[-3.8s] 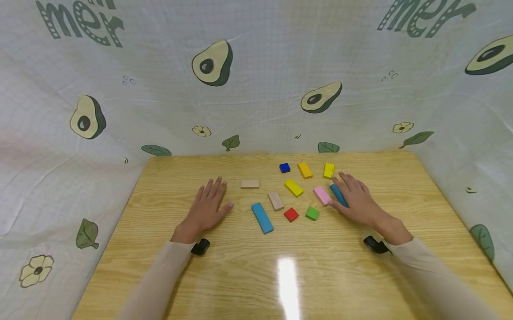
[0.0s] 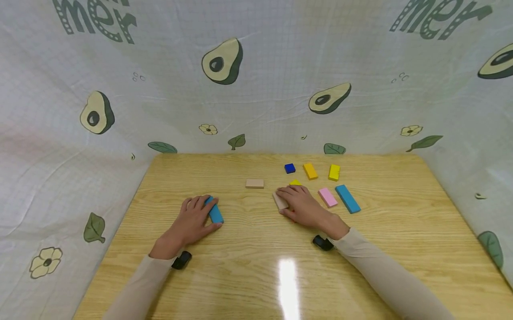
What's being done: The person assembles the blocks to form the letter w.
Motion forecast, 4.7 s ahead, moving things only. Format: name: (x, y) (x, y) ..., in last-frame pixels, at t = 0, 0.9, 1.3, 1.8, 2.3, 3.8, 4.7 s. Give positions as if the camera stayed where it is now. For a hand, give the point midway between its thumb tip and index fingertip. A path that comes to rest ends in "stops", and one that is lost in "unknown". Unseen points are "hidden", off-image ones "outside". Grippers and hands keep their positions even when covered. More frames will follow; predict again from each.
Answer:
plain wooden block: (281, 201) (274, 201) (264, 200) (241, 198) (230, 197) (213, 189) (208, 190)
right hand: (280, 203) (272, 203) (261, 200) (237, 199) (225, 197) (208, 187) (204, 189)

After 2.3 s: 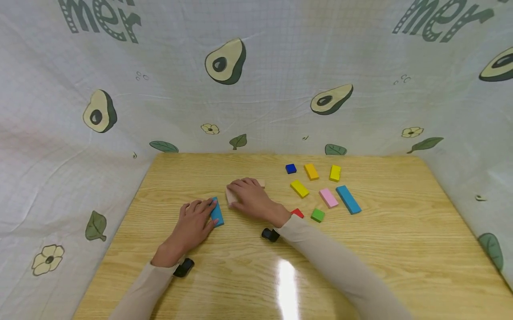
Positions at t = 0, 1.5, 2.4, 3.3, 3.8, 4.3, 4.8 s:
plain wooden block: (232, 196) (214, 189) stops
left hand: (215, 214) (215, 215) (215, 215) (215, 215) (215, 211) (215, 203) (215, 203)
right hand: (227, 196) (209, 186) (205, 188) (206, 190) (224, 186) (253, 189) (277, 204)

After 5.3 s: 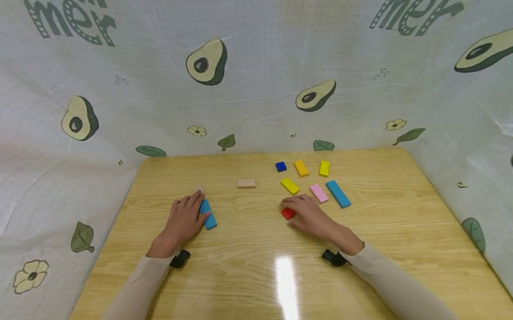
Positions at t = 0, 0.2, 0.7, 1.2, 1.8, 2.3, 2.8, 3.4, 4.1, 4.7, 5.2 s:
red square block: (288, 213) (288, 213) (288, 213) (288, 214) (283, 215) (270, 216) (257, 216) (239, 218) (226, 225) stops

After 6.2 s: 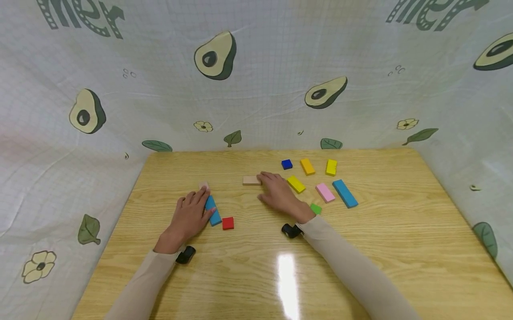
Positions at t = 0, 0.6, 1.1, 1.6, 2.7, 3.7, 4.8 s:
plain wooden block: (252, 180) (249, 182) (248, 183) (248, 185) (241, 204) (238, 206) (238, 207)
right hand: (258, 187) (255, 187) (250, 179) (249, 186) (241, 207) (240, 206) (302, 186)

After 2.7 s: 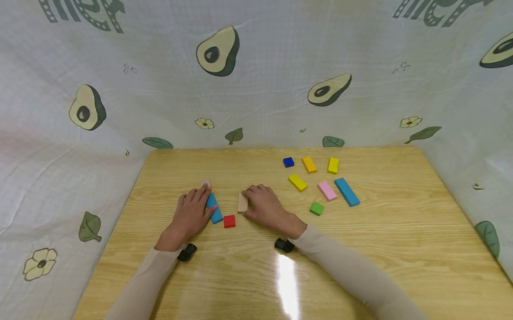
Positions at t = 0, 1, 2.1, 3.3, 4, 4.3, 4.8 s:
yellow rectangular block: (297, 182) (297, 182) (297, 182) (298, 185) (278, 183) (268, 184) (259, 184)
right hand: (242, 205) (242, 205) (304, 184) (297, 186) (277, 185) (267, 186) (259, 187)

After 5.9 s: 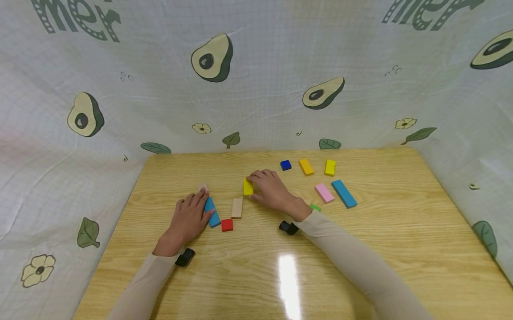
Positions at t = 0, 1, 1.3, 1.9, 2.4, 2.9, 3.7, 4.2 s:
right hand: (248, 189) (244, 188) (243, 189) (241, 190) (239, 190) (238, 192) (240, 190) (255, 185)

